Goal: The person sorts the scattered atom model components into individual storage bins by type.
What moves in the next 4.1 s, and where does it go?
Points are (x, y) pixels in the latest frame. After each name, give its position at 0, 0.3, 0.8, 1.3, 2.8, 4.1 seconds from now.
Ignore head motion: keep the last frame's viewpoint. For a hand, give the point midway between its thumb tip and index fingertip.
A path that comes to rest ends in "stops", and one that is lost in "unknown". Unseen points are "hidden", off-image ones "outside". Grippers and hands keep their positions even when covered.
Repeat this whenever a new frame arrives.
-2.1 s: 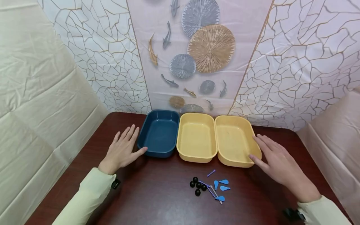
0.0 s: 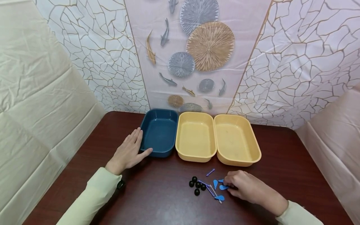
blue teardrop-shaped piece: (223, 187) (223, 187) (223, 187) (220, 177) (180, 134) (156, 140)
right hand: (231, 189) (232, 188) (232, 187) (230, 179) (187, 135) (163, 130)

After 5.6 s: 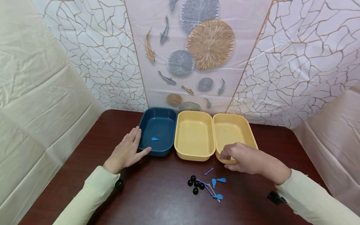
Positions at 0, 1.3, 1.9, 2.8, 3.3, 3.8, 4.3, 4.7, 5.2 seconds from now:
blue teardrop-shaped piece: (222, 180) (222, 180) (219, 174) (202, 154) (185, 143) (168, 137) (159, 137) (156, 141) (159, 144)
right hand: (226, 163) (229, 181) (228, 176) (209, 156) (193, 145) (176, 139) (167, 139) (163, 142) (168, 134)

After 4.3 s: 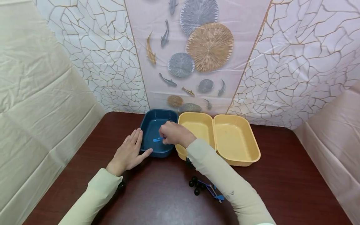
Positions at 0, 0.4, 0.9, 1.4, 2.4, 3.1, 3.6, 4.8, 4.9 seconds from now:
blue teardrop-shaped piece: (160, 138) (157, 142) (160, 145) stops
blue teardrop-shaped piece: (220, 198) (220, 198) (220, 198) (220, 198) (220, 198) (220, 198) (220, 197) (212, 177) (210, 174)
right hand: (168, 140) (164, 144) (169, 135) (190, 137) (222, 178) (225, 198) (226, 198) (220, 179) (218, 176)

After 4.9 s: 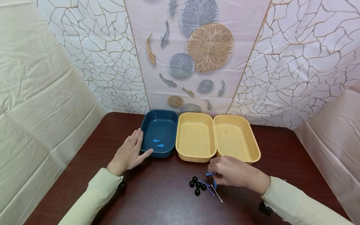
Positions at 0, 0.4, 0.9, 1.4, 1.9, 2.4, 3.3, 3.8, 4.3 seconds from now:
blue teardrop-shaped piece: (210, 174) (200, 163) (188, 145) (171, 134) (162, 133) (159, 136) (162, 141) stops
right hand: (218, 176) (208, 164) (196, 148) (178, 137) (170, 136) (166, 138) (186, 135) (209, 149) (220, 167)

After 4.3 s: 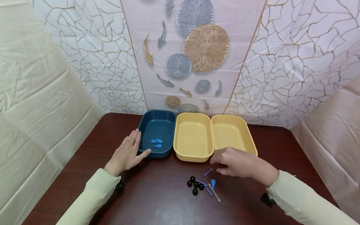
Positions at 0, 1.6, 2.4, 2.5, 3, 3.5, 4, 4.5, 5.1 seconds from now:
blue teardrop-shaped piece: (213, 183) (213, 182) (210, 164) (209, 161) (199, 147) (186, 136) (170, 132) (160, 131) (161, 139)
right hand: (217, 166) (221, 182) (220, 165) (218, 162) (208, 149) (195, 138) (178, 134) (168, 134) (166, 134)

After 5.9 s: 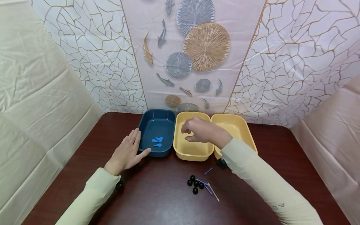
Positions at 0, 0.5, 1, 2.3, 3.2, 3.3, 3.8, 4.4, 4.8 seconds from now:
short purple connector stick: (208, 171) (208, 171) (208, 171) (207, 172) (211, 164) (211, 163) (208, 144) (198, 134) (191, 135)
right hand: (188, 136) (206, 150) (213, 164) (216, 173) (222, 165) (221, 164) (218, 146) (207, 136) (200, 137)

